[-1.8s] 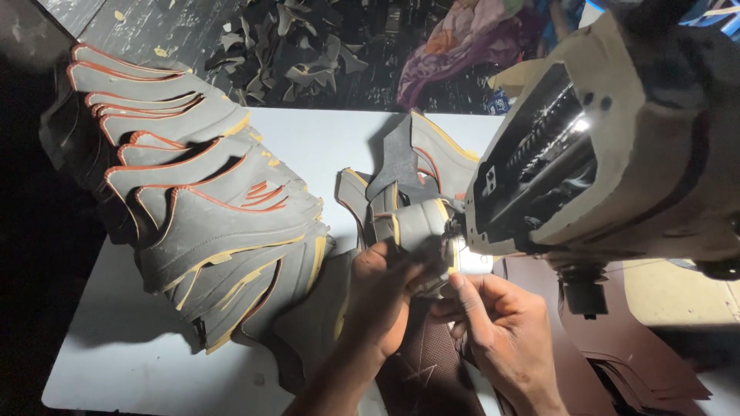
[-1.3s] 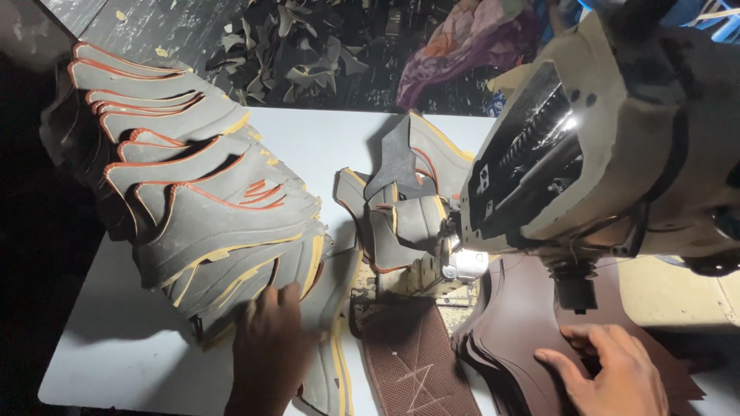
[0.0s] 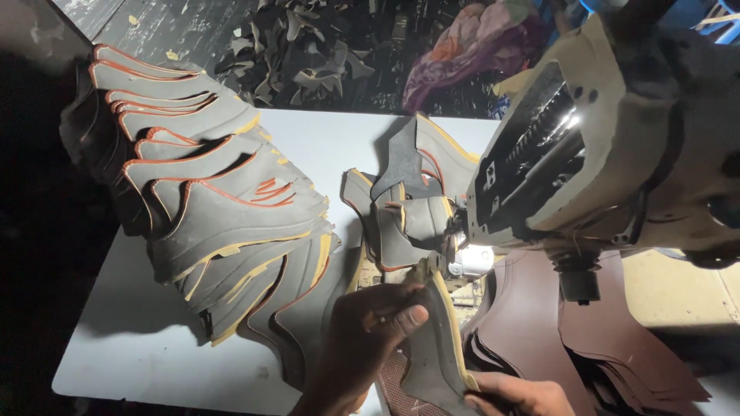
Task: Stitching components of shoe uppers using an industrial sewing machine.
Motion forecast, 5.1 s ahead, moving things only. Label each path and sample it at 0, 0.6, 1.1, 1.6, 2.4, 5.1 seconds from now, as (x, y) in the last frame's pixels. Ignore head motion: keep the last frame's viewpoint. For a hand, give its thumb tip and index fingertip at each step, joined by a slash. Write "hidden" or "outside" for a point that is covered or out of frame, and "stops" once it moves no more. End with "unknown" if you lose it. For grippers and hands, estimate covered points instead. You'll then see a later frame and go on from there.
grey shoe upper panel with yellow edge: (434, 347) (420, 329) (424, 298) (425, 232) (419, 187) (451, 147)
left hand: (423, 316)/(421, 292) (427, 288)/(431, 274) (425, 246)/(422, 214) (418, 279)/(410, 260) (428, 258)/(435, 241) (438, 263)/(428, 227)

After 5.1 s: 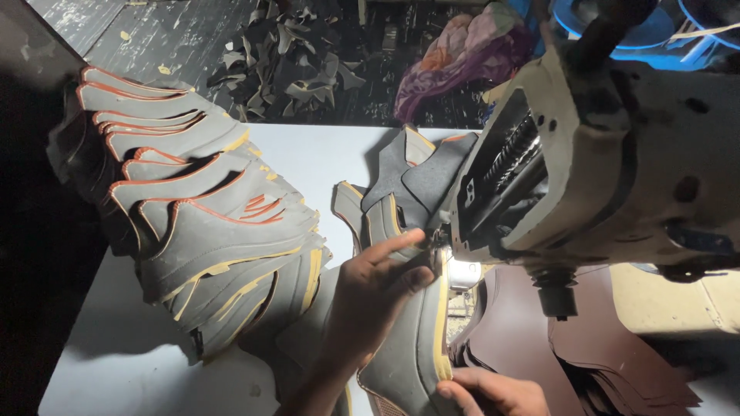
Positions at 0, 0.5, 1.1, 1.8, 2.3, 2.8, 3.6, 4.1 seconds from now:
grey shoe upper panel with yellow edge: (410, 335) (416, 283) (417, 226) (382, 200) (379, 212) stops
grey shoe upper panel with yellow edge: hidden hidden (312, 328) (312, 328) (321, 332) (400, 346) (420, 351) (414, 354)
brown leather lining piece: hidden hidden (514, 317) (514, 317) (510, 335) hidden hidden hidden
left hand: (428, 275)/(419, 239) (417, 322)/(414, 296) (419, 314)/(387, 312) (418, 245)/(414, 235) (328, 342)/(307, 316) (381, 321)/(396, 314) (411, 356)/(417, 329) (412, 330)/(408, 301)
right hand: (446, 385)/(448, 373) (458, 316)/(452, 309) (442, 343)/(435, 338) (519, 357)/(556, 335) (542, 364)/(543, 332) (444, 353)/(433, 333) (461, 377)/(456, 359) (453, 398)/(453, 387)

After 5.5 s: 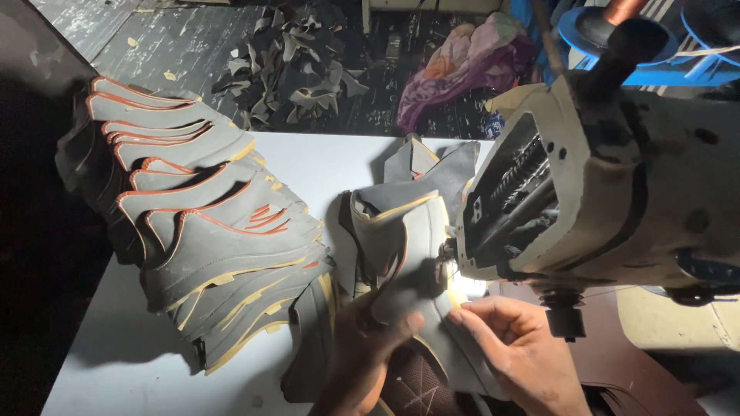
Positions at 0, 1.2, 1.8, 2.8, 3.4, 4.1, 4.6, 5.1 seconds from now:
grey shoe upper panel with yellow edge: (421, 283) (417, 232) (412, 248) (412, 248) (412, 248) (412, 248) hidden hidden
grey shoe upper panel with yellow edge: (312, 335) (312, 335) (328, 348) (368, 348) (425, 372) (415, 356) (424, 317) (421, 250)
brown leather lining piece: hidden (530, 333) (530, 333) (502, 353) hidden hidden hidden hidden
left hand: (418, 320)/(412, 290) (406, 266)/(402, 259) (304, 336)/(298, 338) (350, 338)/(356, 335) (418, 341)/(420, 317) (423, 303)/(426, 293) (419, 311)/(425, 279) (414, 286)/(413, 259)
right hand: (461, 320)/(454, 316) (496, 335)/(499, 327) (558, 370)/(570, 368) (516, 374)/(516, 352) unknown

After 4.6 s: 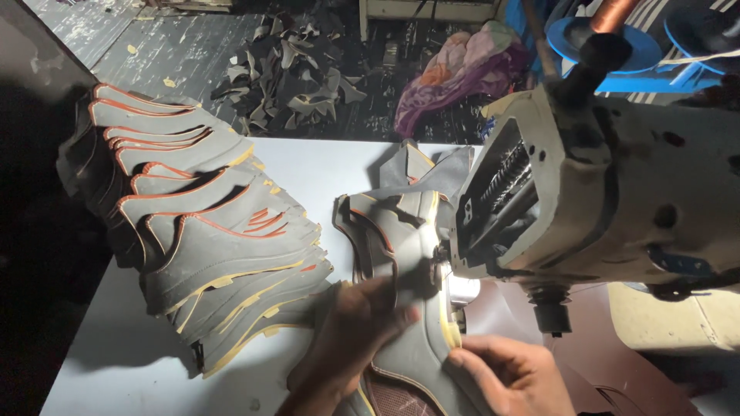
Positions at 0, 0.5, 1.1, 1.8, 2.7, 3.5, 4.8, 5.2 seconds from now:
grey shoe upper panel with yellow edge: (421, 318) (415, 252) (415, 218) (432, 218) stops
grey shoe upper panel with yellow edge: (317, 344) (317, 344) (317, 344) (331, 348) (337, 348) (398, 339) (423, 367) (413, 349)
brown leather lining piece: hidden hidden hidden (508, 339) (444, 368) hidden hidden hidden
left hand: (415, 311)/(421, 280) (410, 286)/(410, 260) (422, 299)/(427, 280) (341, 379)/(309, 339) (337, 343)/(314, 315) (388, 335)/(370, 322) (432, 334)/(434, 312) (422, 294)/(423, 264)
right hand: (461, 359)/(452, 349) (453, 333)/(448, 318) (445, 324)/(433, 326) (523, 385)/(548, 359) (481, 378)/(475, 354) (446, 367)/(435, 346) unknown

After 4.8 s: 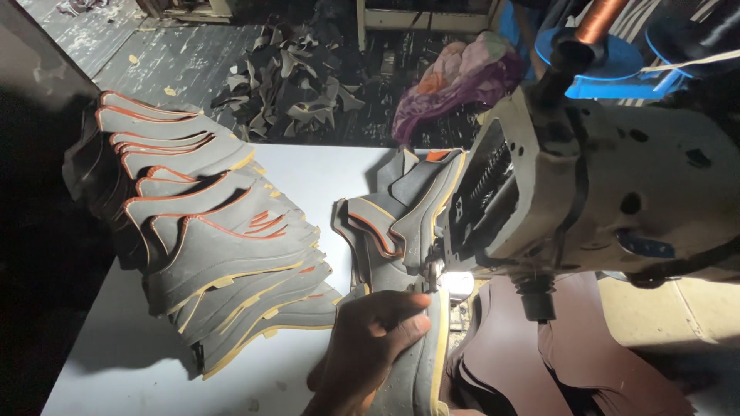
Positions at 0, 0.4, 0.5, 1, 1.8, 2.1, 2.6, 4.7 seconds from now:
grey shoe upper panel with yellow edge: (416, 358) (407, 343) (411, 329) (412, 269) (402, 210) (381, 196) (411, 188) (411, 188)
grey shoe upper panel with yellow edge: hidden hidden hidden hidden hidden hidden (346, 345) (407, 336)
left hand: (425, 325)/(427, 305) (414, 287)/(416, 259) (412, 286)/(407, 247) (403, 302)/(403, 276) (408, 284)/(409, 266) (411, 249)/(412, 235) (354, 368)/(321, 327) (409, 285)/(416, 259)

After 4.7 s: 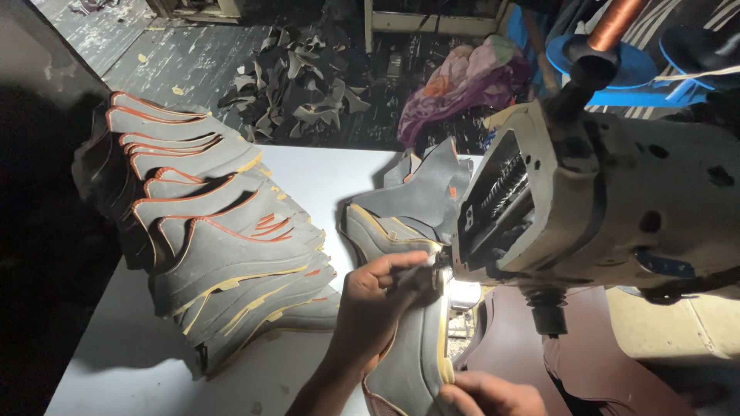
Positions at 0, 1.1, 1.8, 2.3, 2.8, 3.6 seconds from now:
grey shoe upper panel with yellow edge: (414, 341) (420, 264) (401, 243) (409, 245) stops
grey shoe upper panel with yellow edge: (227, 258) (227, 258) (227, 258) (238, 255) (311, 321) (412, 359)
grey shoe upper panel with yellow edge: hidden hidden hidden (213, 197) (226, 239) (279, 262)
brown leather lining piece: hidden hidden hidden (515, 349) (498, 358) hidden
left hand: (417, 290)/(425, 263) (426, 330)/(394, 329) (407, 254)/(403, 252) (257, 251)/(230, 207) (320, 296)/(312, 292) (391, 316)/(407, 305)
right hand: (450, 390)/(449, 382) (448, 355)/(443, 347) (454, 325)/(444, 324) (531, 381)/(561, 368) (528, 366)/(528, 350) (454, 410)/(446, 391)

